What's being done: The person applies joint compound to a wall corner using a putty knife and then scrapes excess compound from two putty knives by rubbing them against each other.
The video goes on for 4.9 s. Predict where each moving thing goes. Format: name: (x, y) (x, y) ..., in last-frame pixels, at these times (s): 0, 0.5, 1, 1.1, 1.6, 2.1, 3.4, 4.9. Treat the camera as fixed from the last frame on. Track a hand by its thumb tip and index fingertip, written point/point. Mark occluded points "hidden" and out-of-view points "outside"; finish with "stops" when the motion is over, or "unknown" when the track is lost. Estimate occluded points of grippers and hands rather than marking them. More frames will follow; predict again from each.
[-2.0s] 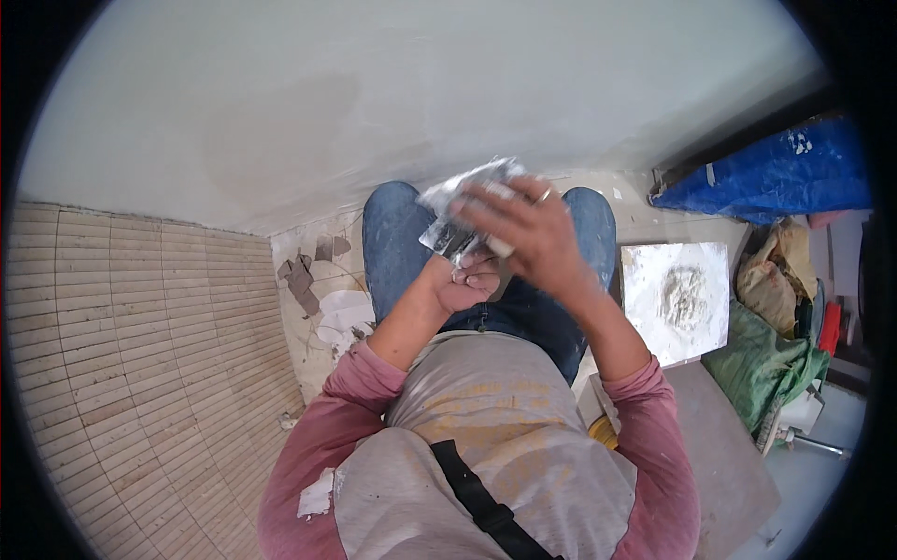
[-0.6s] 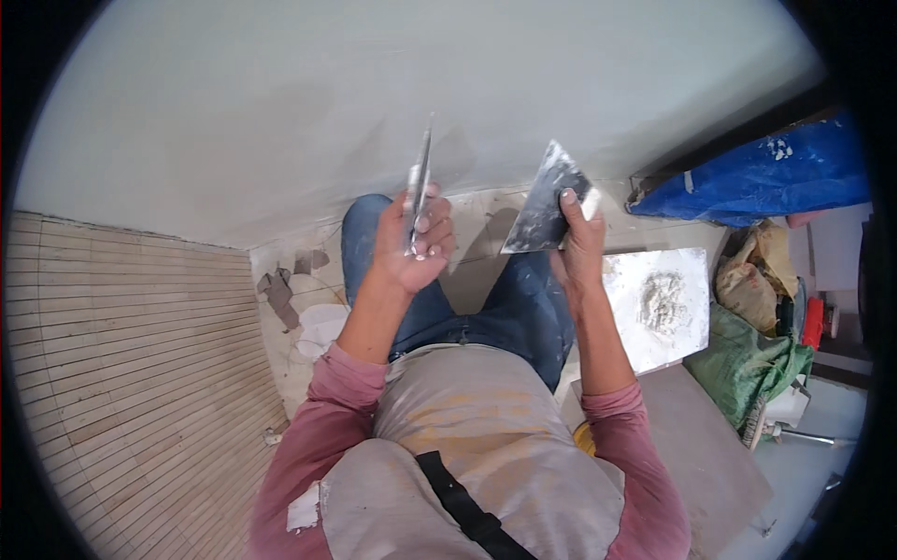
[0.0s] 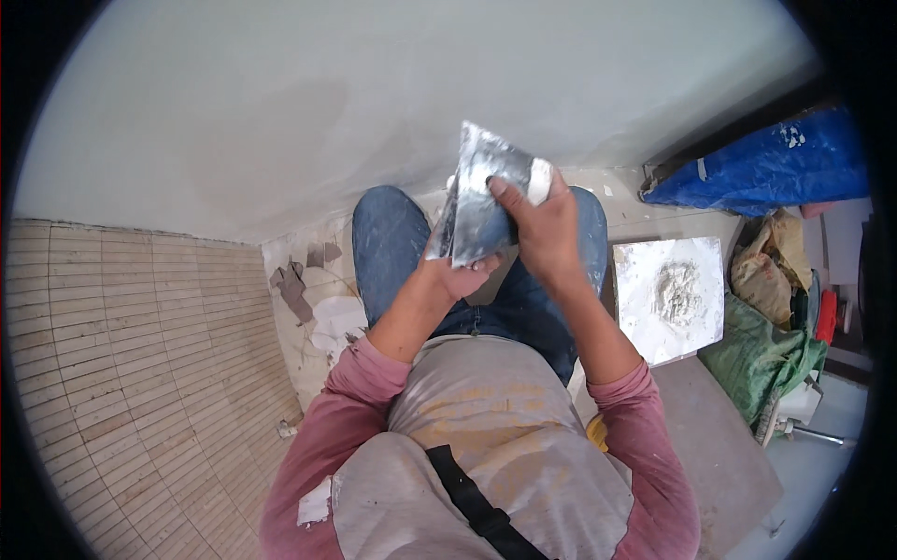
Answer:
wide metal putty knife: (443, 227) (429, 194) (441, 182) (446, 177) (447, 162) (458, 185) (455, 232) (434, 191)
wide metal putty knife: (491, 192) (494, 219) (557, 201) (554, 212) (500, 216) (498, 192) (512, 194) (537, 203)
left hand: (470, 205)/(488, 208) (439, 177)/(462, 191) (413, 179)/(438, 174) (404, 176)/(427, 170) (418, 184)/(427, 172) (445, 190)/(461, 176) (452, 181)/(456, 186) (396, 178)/(412, 169)
right hand: (498, 173)/(512, 164) (500, 200)/(506, 187) (567, 189)/(566, 176) (563, 197)/(568, 183) (497, 208)/(514, 195) (502, 184)/(521, 175) (525, 196)/(523, 179) (526, 209)/(506, 184)

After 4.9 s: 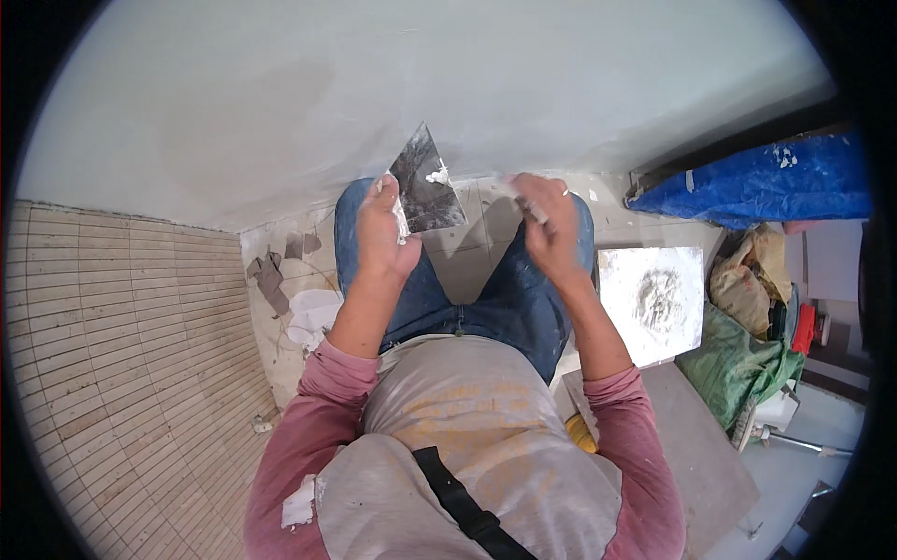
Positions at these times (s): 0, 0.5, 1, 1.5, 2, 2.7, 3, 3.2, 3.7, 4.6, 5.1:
wide metal putty knife: (425, 186) (458, 215) (415, 170) (455, 186) (438, 152) (493, 244) (520, 221) (556, 220) (660, 319) (599, 289) (643, 303)
wide metal putty knife: (530, 204) (512, 175) (543, 220) (528, 158) (403, 232) (544, 188) (560, 248) (640, 263) (688, 333) (755, 405) (713, 322)
left hand: (388, 170)/(404, 162) (430, 182)/(446, 175) (375, 158)/(387, 148) (410, 175)/(412, 157) (445, 162)/(470, 169) (479, 186)/(504, 200) (513, 167)/(532, 182) (537, 174)/(542, 179) (660, 300)/(656, 291) (596, 254)/(588, 257) (643, 270)/(641, 270)
right hand: (517, 210)/(500, 183) (530, 153)/(511, 142) (538, 215)/(537, 187) (524, 200)/(507, 157) (416, 277)/(389, 267) (578, 146)/(545, 145) (584, 207)/(568, 205) (649, 275)/(654, 272) (657, 348)/(669, 331) (766, 405)/(764, 409) (740, 298)/(724, 302)

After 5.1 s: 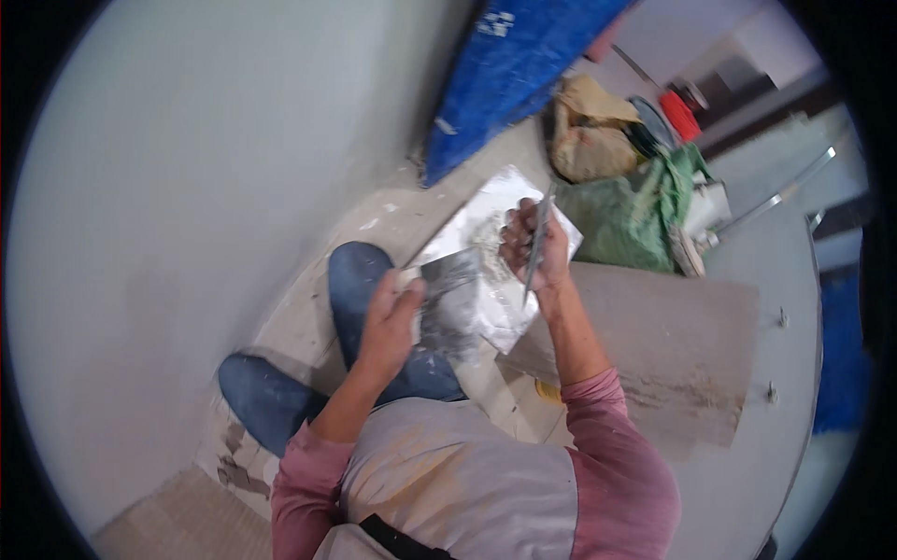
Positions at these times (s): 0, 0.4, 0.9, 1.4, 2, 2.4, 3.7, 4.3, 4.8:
wide metal putty knife: (446, 301) (270, 339) (270, 351) (262, 349) (291, 348) stops
wide metal putty knife: (538, 242) (333, 268) (367, 261) (548, 278) (534, 269) (537, 254) (496, 234) (544, 267) (551, 295)
left hand: (417, 280)/(423, 275) (235, 336)/(240, 324) (228, 348)/(230, 344) (231, 346)/(232, 331) (259, 338)/(261, 324) stops
right hand: (548, 196)/(533, 216) (336, 253)/(348, 251) (360, 258)/(347, 241) (572, 286)/(564, 273) (547, 284)/(533, 267) (558, 261)/(543, 248) (515, 234)/(496, 232) (557, 272)/(550, 261) (562, 279)/(562, 281)

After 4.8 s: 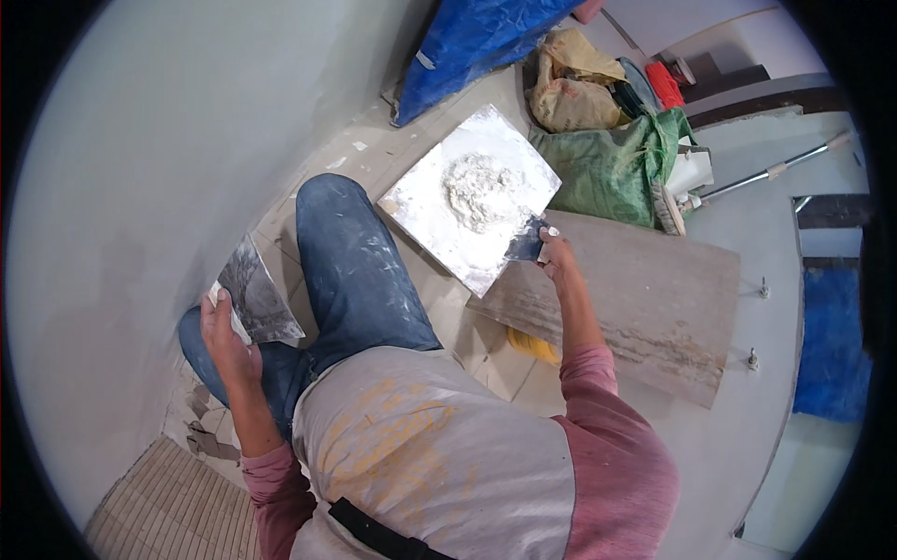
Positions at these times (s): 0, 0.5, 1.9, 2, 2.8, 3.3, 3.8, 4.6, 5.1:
wide metal putty knife: (254, 297) (257, 294) (258, 296) (258, 296) (259, 297) (259, 300) (264, 298) (272, 296) (272, 297)
wide metal putty knife: (527, 241) (516, 197) (517, 194) (517, 192) (493, 235) (528, 162) (502, 173) (496, 178) (483, 169)
left hand: (221, 288)/(223, 272) (222, 287)/(226, 274) (222, 290)/(227, 274) (223, 290)/(226, 274) (222, 290)/(226, 275) (223, 296)/(227, 279) (229, 290)/(236, 270) (235, 286)/(241, 267) (238, 286)/(244, 268)
right hand: (540, 225)/(539, 227) (533, 179)/(533, 177) (530, 196)/(523, 186) (532, 201)/(526, 190) (507, 229)/(505, 226) (542, 178)/(542, 166) (527, 184)/(508, 171) (518, 182)/(499, 173) (500, 169)/(483, 159)

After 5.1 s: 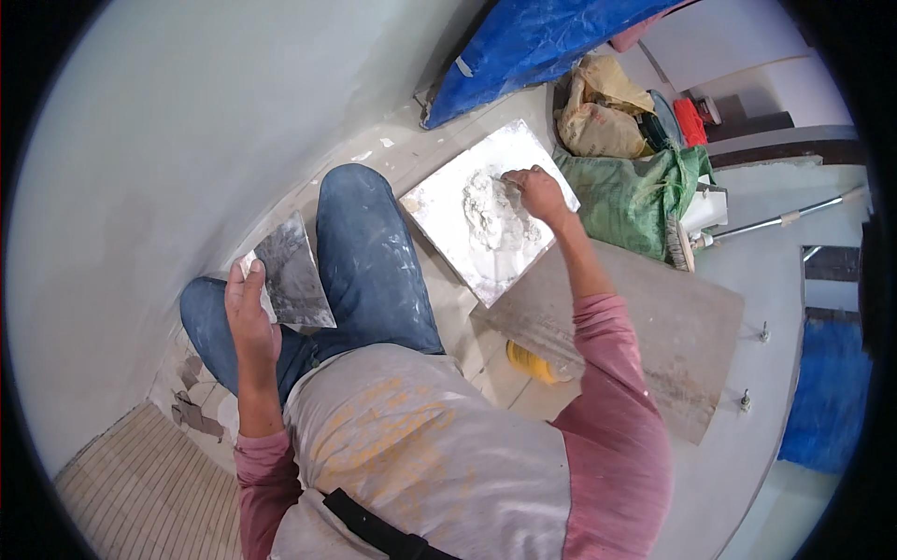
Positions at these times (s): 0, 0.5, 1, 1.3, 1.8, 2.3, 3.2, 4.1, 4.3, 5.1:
wide metal putty knife: (507, 182) (499, 166) (505, 204) (549, 208) (529, 272) (527, 215) (527, 187) (527, 179) (495, 193) (479, 208)
right hand: (525, 184)/(509, 172) (514, 167)/(500, 155) (530, 201)/(506, 198) (556, 209)/(551, 202) (546, 257)/(538, 258) (552, 198)/(545, 197) (548, 196)/(534, 183) (541, 183)/(525, 175) (515, 194)/(498, 187) (494, 221)/(479, 220)

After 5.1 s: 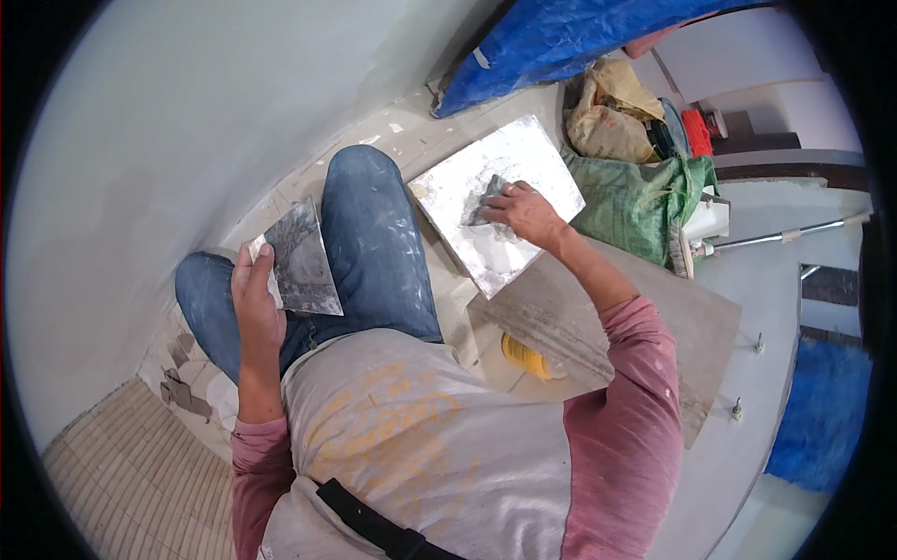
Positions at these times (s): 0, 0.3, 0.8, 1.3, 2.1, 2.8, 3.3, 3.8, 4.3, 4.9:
wide metal putty knife: (489, 200) (522, 155) (543, 180) (512, 268) (569, 176) (531, 194) (533, 178) (555, 173) (576, 215) (581, 181)
right hand: (504, 214)/(488, 212) (534, 169)/(517, 166) (559, 188)/(553, 174) (527, 266)/(518, 265) (583, 185)/(584, 181) (545, 196)/(532, 185) (550, 182)/(537, 172) (573, 175)/(573, 164) (587, 199)/(594, 202) (585, 170)/(593, 166)

